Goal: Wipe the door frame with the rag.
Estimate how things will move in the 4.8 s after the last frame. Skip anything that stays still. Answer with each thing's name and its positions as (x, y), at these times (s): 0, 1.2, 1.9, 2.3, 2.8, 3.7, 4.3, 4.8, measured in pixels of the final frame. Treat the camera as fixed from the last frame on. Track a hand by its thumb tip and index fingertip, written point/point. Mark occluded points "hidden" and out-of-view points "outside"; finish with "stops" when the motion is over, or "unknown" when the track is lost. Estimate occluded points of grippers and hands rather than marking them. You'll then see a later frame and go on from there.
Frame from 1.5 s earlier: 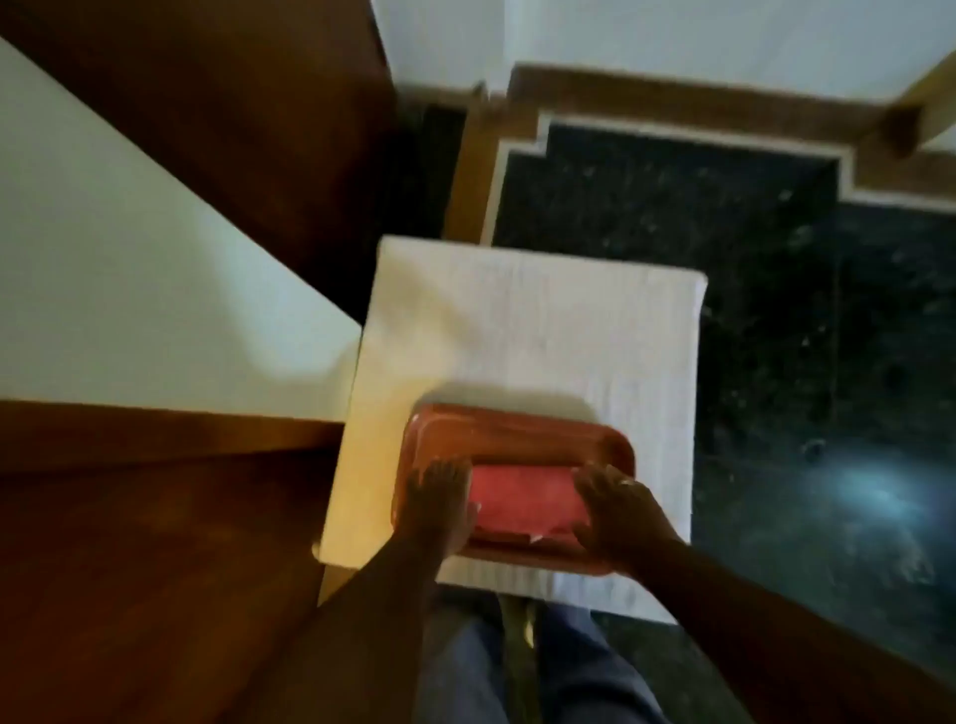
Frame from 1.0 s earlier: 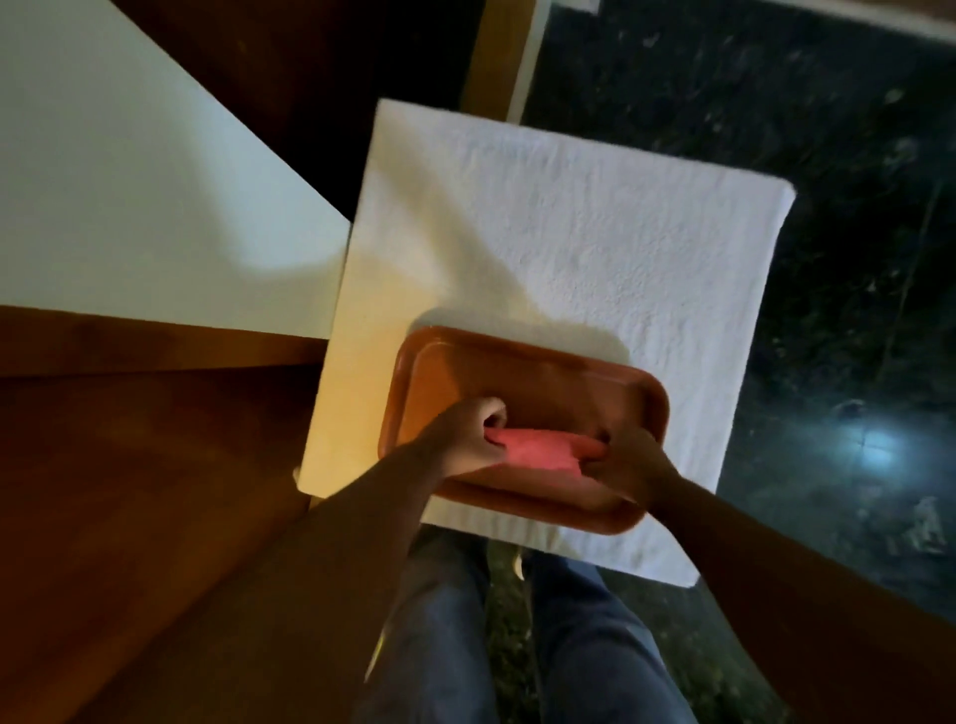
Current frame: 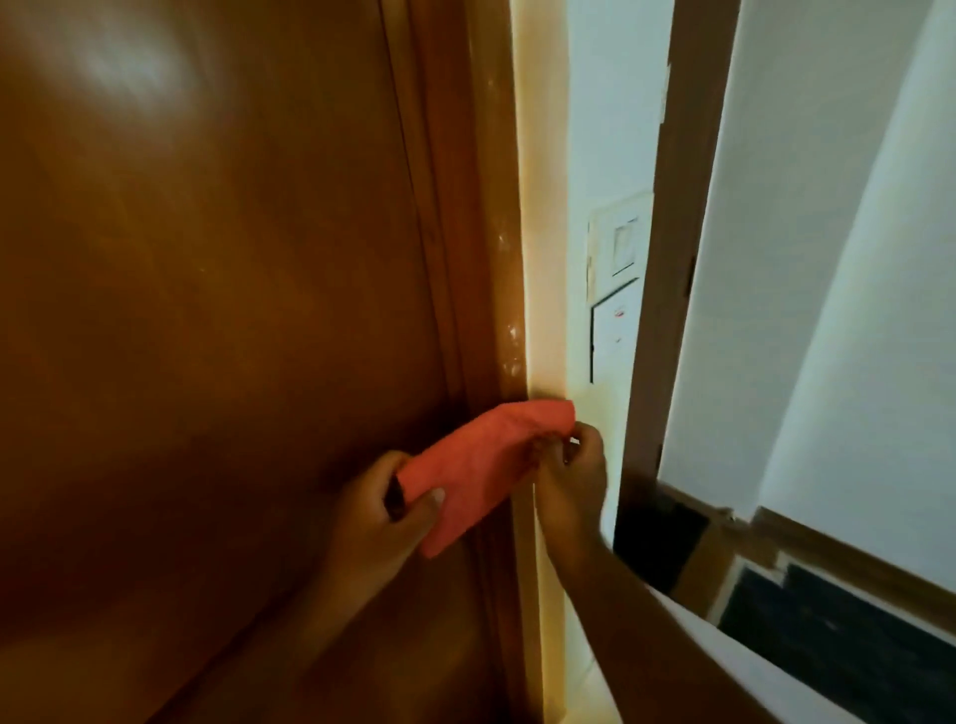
folded red rag: (481, 467) (486, 446) (464, 218) outside outside outside hidden hidden
left hand: (446, 491)/(433, 481) (366, 290)/(334, 198) outside outside outside unknown
right hand: (549, 419)/(555, 413) (454, 464)/(497, 400) (417, 233)/(481, 133) outside outside unknown

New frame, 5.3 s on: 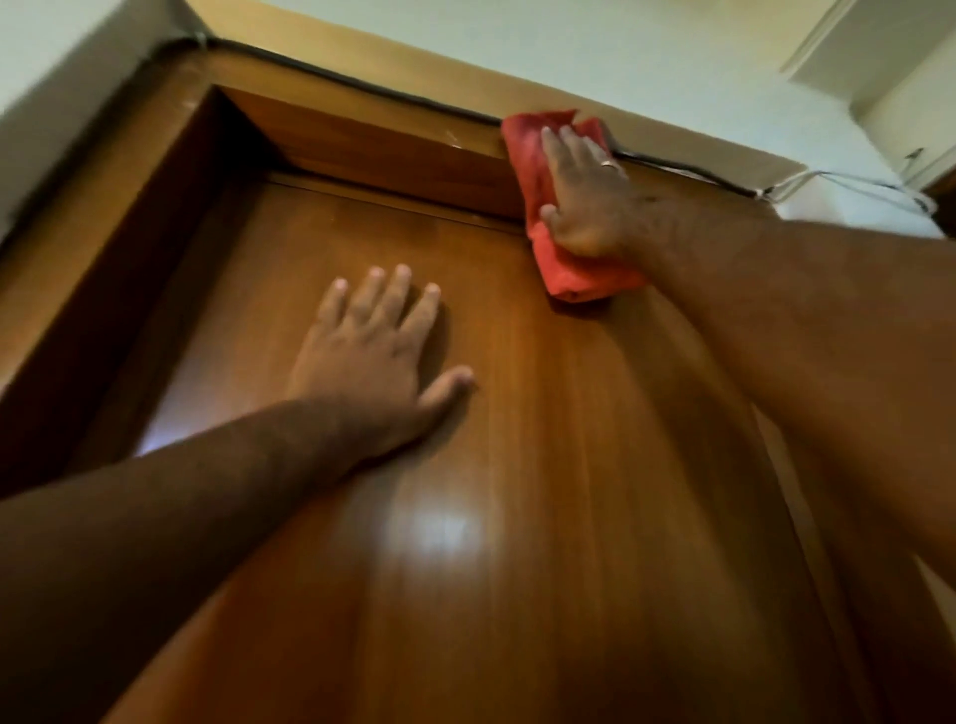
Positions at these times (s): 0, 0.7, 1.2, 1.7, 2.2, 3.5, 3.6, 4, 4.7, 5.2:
folded red rag: (571, 206) (447, 193) (617, 268) (785, 341) (900, 611) hidden hidden outside hidden hidden
left hand: (469, 366)/(429, 279) (379, 338)/(327, 252) (524, 366)/(474, 268) (694, 449)/(633, 369) (697, 450)/(641, 362) outside outside outside unknown
right hand: (540, 212)/(553, 122) (427, 217)/(426, 109) unknown

